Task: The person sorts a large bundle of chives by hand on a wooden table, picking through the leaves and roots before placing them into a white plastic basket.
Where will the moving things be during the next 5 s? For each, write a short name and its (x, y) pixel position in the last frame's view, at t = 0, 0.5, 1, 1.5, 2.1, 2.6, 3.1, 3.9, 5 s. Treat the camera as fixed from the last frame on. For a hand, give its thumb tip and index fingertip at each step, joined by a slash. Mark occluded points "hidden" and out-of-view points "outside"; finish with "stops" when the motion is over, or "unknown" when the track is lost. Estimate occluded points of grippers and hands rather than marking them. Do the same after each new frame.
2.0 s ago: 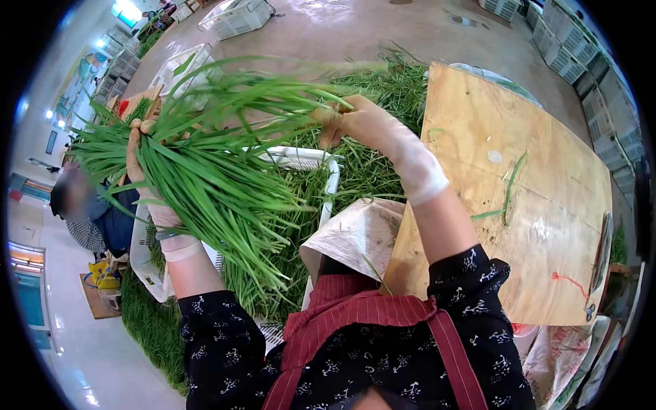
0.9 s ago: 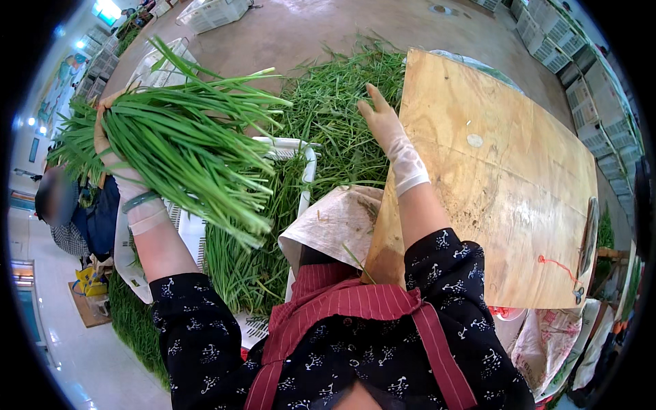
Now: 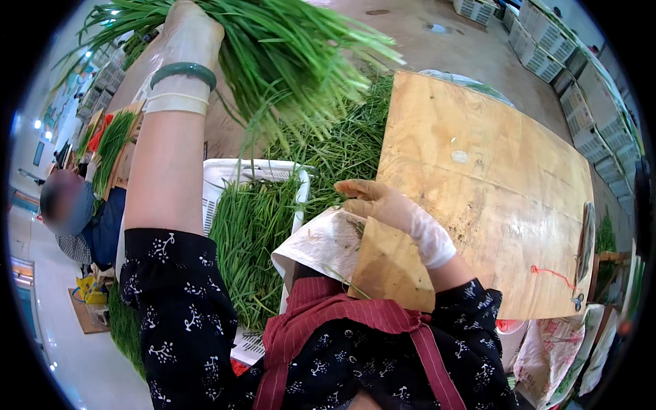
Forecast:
bunch of clean green chives: (256, 46) (461, 63) (392, 181) (390, 185) (392, 185) (443, 170) (454, 171) (440, 170) (434, 186)
left hand: outside outside (360, 131)/(361, 129) (353, 134)/(353, 133) (362, 130)/(362, 127) (389, 88)/(374, 94) (421, 237)/(407, 226) (446, 221)/(426, 196) (409, 213)/(411, 203)
right hand: (347, 205)/(339, 186) (468, 139)/(460, 123) (495, 169)/(494, 170) (526, 207)/(527, 213) (440, 163)/(445, 147) (486, 210)/(500, 192) (439, 216)/(444, 202) (437, 205)/(454, 190) (463, 209)/(458, 199)

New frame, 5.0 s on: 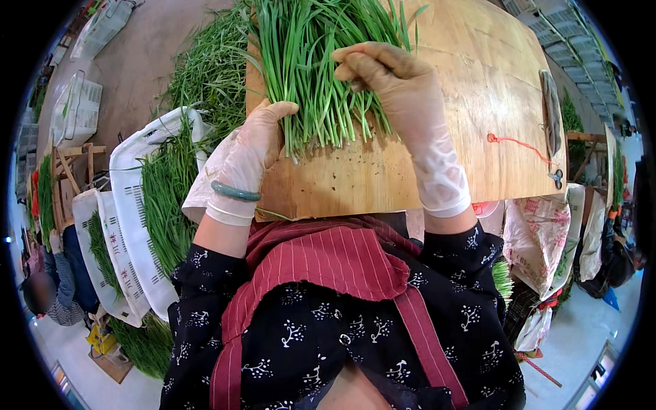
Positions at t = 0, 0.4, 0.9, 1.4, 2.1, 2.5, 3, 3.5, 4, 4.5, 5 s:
bunch of clean green chives: (320, 61) (336, 57) (324, 54) (325, 55) (316, 30) (341, 84) outside (185, 35) (275, 35) (238, 65) (212, 112)
left hand: (295, 102)/(299, 91) (321, 106)/(310, 91) (320, 111)/(303, 82) (320, 107)/(312, 98) (323, 106)/(331, 90) (321, 201)/(330, 173) (213, 33)/(218, 35) (188, 105)/(203, 81) (275, 113)/(286, 103) (218, 191)/(216, 166) (118, 168)/(111, 136)
right hand: (346, 66)/(337, 57) (325, 143)/(325, 127) (325, 59)/(334, 49) (358, 91)/(398, 68) (334, 89)/(354, 76) (380, 112)/(370, 113) (329, 192)/(323, 181) (293, 26)/(300, 25) (278, 61)/(274, 62) outside unknown

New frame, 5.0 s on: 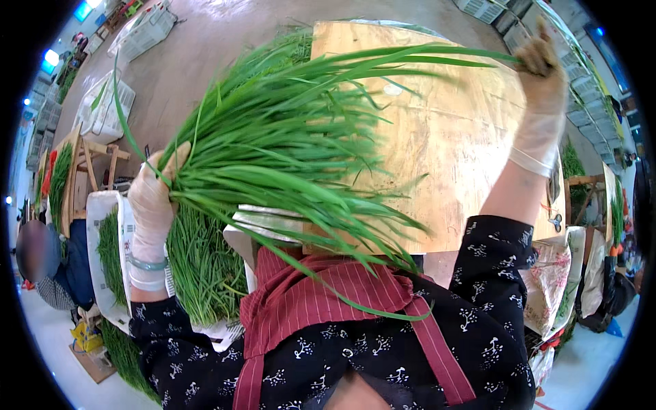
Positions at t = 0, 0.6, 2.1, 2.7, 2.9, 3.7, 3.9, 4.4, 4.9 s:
bunch of clean green chives: (282, 149) (295, 152) (253, 116) (326, 55) (367, 104) (371, 127) (364, 122) stops
left hand: (178, 175)/(184, 142) (190, 156)/(205, 135) (174, 170)/(166, 134) (354, 104)/(357, 105) (402, 159)/(401, 157) (360, 136)/(355, 133) (368, 139)/(359, 128) (350, 142)/(349, 129) (346, 140)/(350, 132)
right hand: (550, 40)/(538, 21) (219, 129)/(204, 122) (397, 82)/(396, 77) (386, 93)/(377, 107) (387, 128)/(383, 137) (409, 147)/(429, 124) (388, 166)/(420, 115) (382, 192)/(383, 183) (365, 192)/(371, 189)

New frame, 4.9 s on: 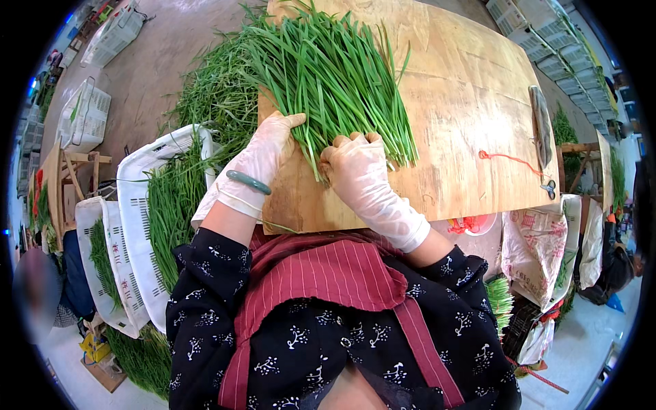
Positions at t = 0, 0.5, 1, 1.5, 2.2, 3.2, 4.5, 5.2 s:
left hand: (304, 112)/(308, 103) (305, 113)/(308, 104) (299, 118)/(301, 109) (309, 128)/(255, 104) (354, 128)/(365, 102) (377, 136)/(383, 111) stops
right hand: (326, 165)/(332, 161) (327, 165)/(327, 159) (382, 125)/(389, 101) (358, 123)/(396, 90) (355, 54)/(365, 48) (378, 55)/(371, 61) (353, 40)/(362, 38) (360, 36)/(357, 41)

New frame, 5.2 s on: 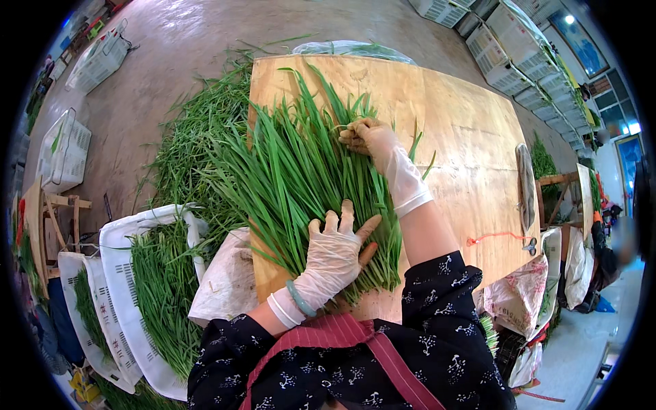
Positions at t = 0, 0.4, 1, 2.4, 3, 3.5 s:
bunch of clean green chives: (313, 182) (313, 182) (313, 182) (263, 154) (323, 132) (405, 96)
left hand: (370, 243)/(378, 215) (370, 247)/(377, 217) (253, 252)/(266, 239) (283, 172)/(291, 162) (336, 132)/(350, 130) (370, 115)/(388, 96)
right hand: (354, 122)/(349, 126) (311, 72)/(312, 54) (378, 195)/(385, 188) (281, 208)/(301, 129) (359, 188)/(357, 120) (435, 147)/(436, 101)

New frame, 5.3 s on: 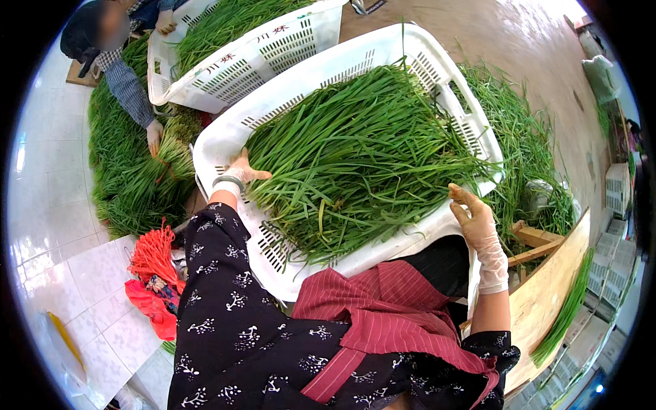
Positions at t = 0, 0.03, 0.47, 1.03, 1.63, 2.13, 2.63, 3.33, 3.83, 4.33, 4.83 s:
bunch of chives with muddy ends: hidden hidden hidden (317, 127) (307, 122) (343, 140) (340, 148) (337, 147) (349, 149) (356, 153) (358, 153)
left hand: (269, 178)/(243, 148) (270, 178)/(245, 150) (290, 205)/(260, 166) (268, 185)/(254, 148) (268, 166)/(271, 155) (333, 209)/(307, 168) (257, 156)/(236, 152) (303, 169)/(307, 171) (322, 191)/(324, 188) (352, 197)/(353, 192) (355, 193)/(359, 193)
right hand: (452, 205)/(453, 185) (451, 202)/(451, 183) (422, 192)/(421, 173) (418, 194)/(416, 176) (314, 201)/(318, 198) (329, 176)/(317, 184) (347, 181)/(342, 182) (336, 181)/(339, 179) (367, 183)/(361, 181) (361, 196)/(356, 182) (358, 196)/(357, 188)

